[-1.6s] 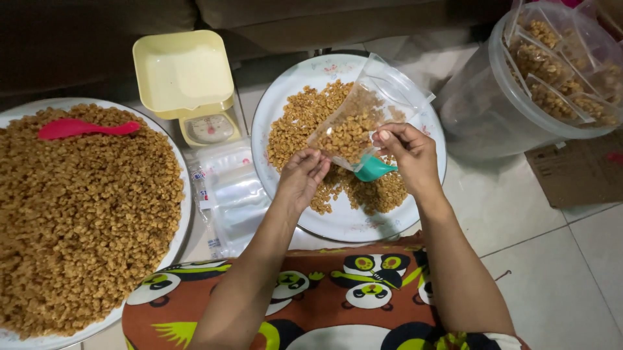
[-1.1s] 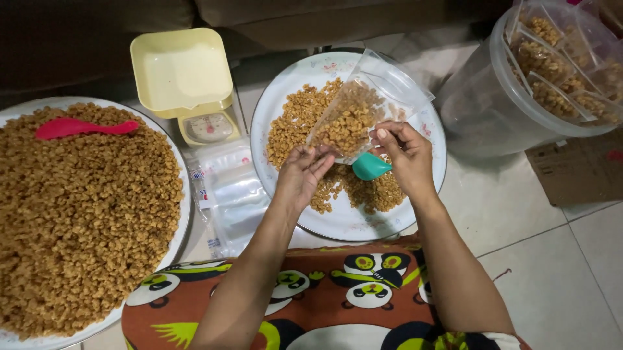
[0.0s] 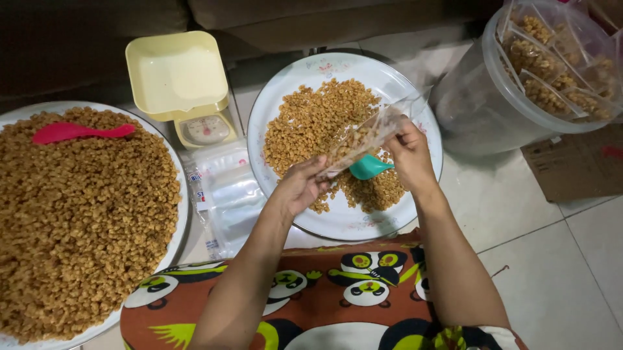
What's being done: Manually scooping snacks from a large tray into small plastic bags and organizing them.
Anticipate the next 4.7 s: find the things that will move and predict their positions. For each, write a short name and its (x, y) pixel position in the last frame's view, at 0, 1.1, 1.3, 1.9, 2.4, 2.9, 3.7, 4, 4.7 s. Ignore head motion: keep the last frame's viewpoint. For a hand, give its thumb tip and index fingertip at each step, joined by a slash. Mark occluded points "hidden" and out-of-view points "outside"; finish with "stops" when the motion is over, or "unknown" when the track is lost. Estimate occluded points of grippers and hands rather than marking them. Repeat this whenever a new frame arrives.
clear plastic zip bag of snacks: (365, 139) (357, 118) (358, 118) (347, 125) (346, 138) (341, 149) (336, 150) (336, 152) (317, 149)
left hand: (325, 158)/(327, 161) (313, 149)/(312, 150) (315, 153)/(315, 153) (307, 149)/(309, 145) (316, 139)/(311, 125) (319, 149)/(320, 148) (343, 163)/(315, 135) (313, 141)/(316, 138) (357, 173)/(295, 117)
right hand: (383, 128)/(382, 131) (384, 129)/(386, 130) (384, 131)/(385, 133) (368, 141)/(364, 136) (364, 150)/(362, 146) (356, 160)/(351, 148) (357, 161)/(354, 154) (361, 155)/(359, 152) (341, 174)/(341, 176)

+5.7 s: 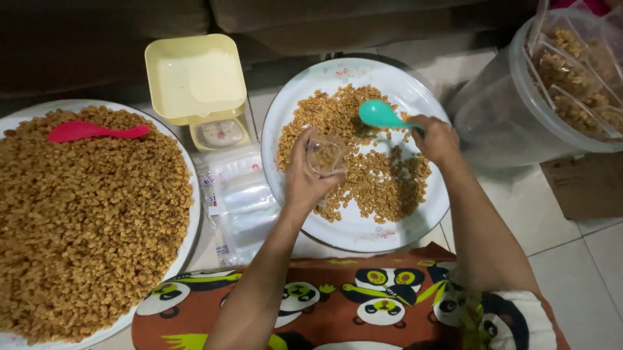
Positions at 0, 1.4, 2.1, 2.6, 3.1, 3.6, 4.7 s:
clear plastic zip bag of snacks: (325, 157) (348, 152) (362, 146) (349, 150) (331, 158) (333, 159) (362, 150)
teal plastic spoon: (387, 118) (412, 128) (402, 124) (429, 148) (396, 178) (375, 167) (414, 125)
left hand: (344, 178)/(312, 129) (354, 176)/(333, 130) (371, 168)/(345, 123) (364, 170)/(341, 127) (351, 173)/(313, 128) (353, 178)/(320, 132) (368, 172)/(346, 123)
right hand: (413, 132)/(409, 120) (446, 126)/(430, 122) (429, 115)/(421, 114) (453, 140)/(456, 142) (415, 171)/(408, 171) (398, 174)/(390, 167) (453, 138)/(443, 124)

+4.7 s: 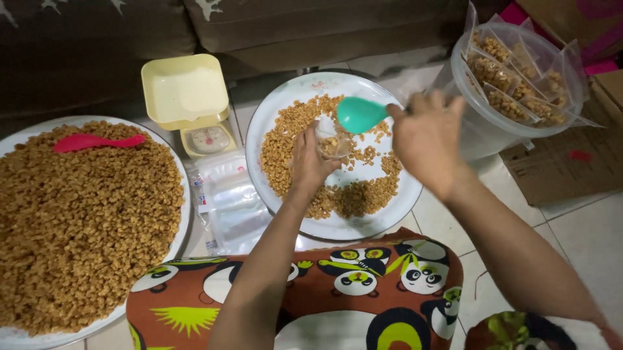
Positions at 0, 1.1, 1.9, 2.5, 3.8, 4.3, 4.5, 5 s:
clear plastic zip bag of snacks: (333, 144) (327, 146) (326, 154) (324, 159) (316, 164) (316, 164) (322, 160) (330, 158)
teal plastic spoon: (368, 115) (351, 176) stops
left hand: (339, 164)/(317, 121) (349, 163)/(305, 124) (301, 149)/(302, 148) (308, 157)/(308, 155) (293, 158)/(291, 154) (296, 159)/(295, 155) (304, 162)/(302, 158) (312, 160)/(305, 150)
right hand: (401, 124)/(392, 112) (344, 162)/(340, 156) (346, 160)/(345, 155) (339, 161)/(336, 158) (343, 152)/(340, 150) (334, 161)/(334, 158) (340, 159)/(341, 155) (349, 169)/(350, 165)

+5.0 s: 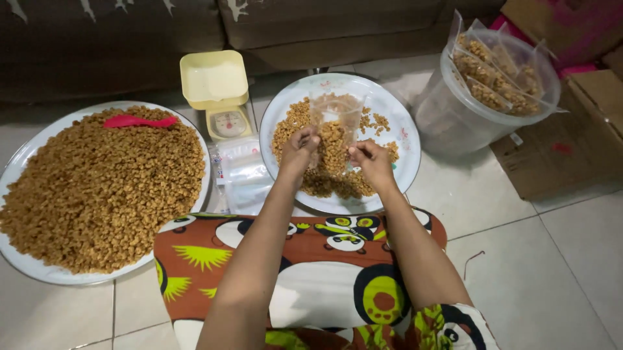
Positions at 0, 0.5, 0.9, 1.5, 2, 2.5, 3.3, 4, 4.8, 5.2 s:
clear plastic zip bag of snacks: (334, 136) (321, 134) (301, 139) (294, 136) (298, 139) (300, 142) (330, 130) (316, 129) (309, 133) (327, 127)
teal plastic spoon: (352, 157) (352, 157) (352, 157) (352, 156) (398, 169) (354, 172) (370, 103) (363, 117) (351, 135) (364, 101)
left hand: (318, 135)/(312, 128) (357, 153)/(297, 119) (326, 144)/(291, 119) (320, 137)/(282, 118) (323, 146)/(286, 123) (323, 150)/(284, 124) (339, 147)/(318, 114) (330, 145)/(305, 112) (326, 144)/(298, 116) (336, 144)/(314, 114)
right hand: (350, 148)/(351, 145) (337, 171)/(331, 165) (367, 143)/(363, 137) (379, 162)/(374, 155) (414, 159)/(413, 162) (374, 173)/(366, 171) (400, 104)/(391, 103) (385, 124)/(384, 122) (375, 143)/(370, 140) (399, 113)/(388, 107)

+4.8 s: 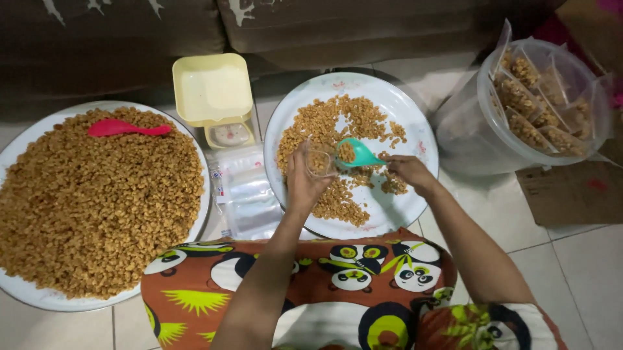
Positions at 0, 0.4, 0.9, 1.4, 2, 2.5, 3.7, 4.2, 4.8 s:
clear plastic zip bag of snacks: (319, 161) (339, 152) (335, 152) (332, 168) (343, 173) (335, 174) (199, 69) (205, 78) (203, 77)
teal plastic spoon: (364, 156) (385, 136) (382, 139) (372, 183) (358, 185) stops
left hand: (338, 175)/(308, 142) (348, 172)/(325, 136) (350, 168)/(321, 132) (356, 183)/(320, 143) (329, 163)/(331, 158) (322, 164)/(324, 163) (170, 70)/(171, 62) (180, 88)/(179, 66) (181, 82)/(172, 62)
right hand: (390, 165)/(384, 159) (424, 150)/(412, 140) (414, 154)/(406, 145) (390, 190)/(390, 172) (351, 179)/(351, 172) (355, 173)/(355, 167) (229, 52)/(223, 47) (237, 73)/(226, 52) (241, 69)/(231, 50)

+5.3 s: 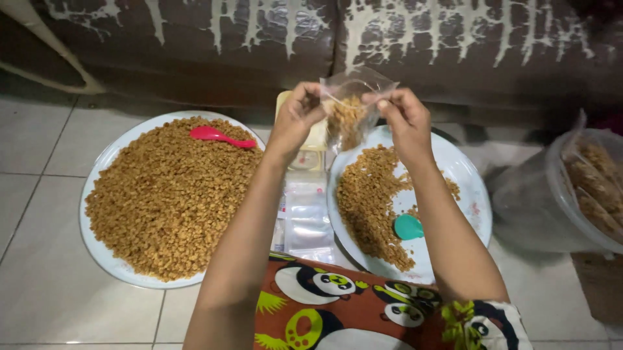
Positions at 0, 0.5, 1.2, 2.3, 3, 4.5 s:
clear plastic zip bag of snacks: (349, 111) (392, 204) (402, 216) stops
left hand: (335, 109)/(329, 89) (408, 183)/(400, 167) (406, 182)/(406, 178) (408, 189)/(404, 185) (389, 182)/(387, 184) (403, 191)/(399, 186)
right hand: (374, 99)/(373, 97) (406, 188)/(411, 176) (411, 186)/(413, 180) (404, 192)/(406, 188) (407, 194)/(410, 192) (402, 198)/(405, 192)

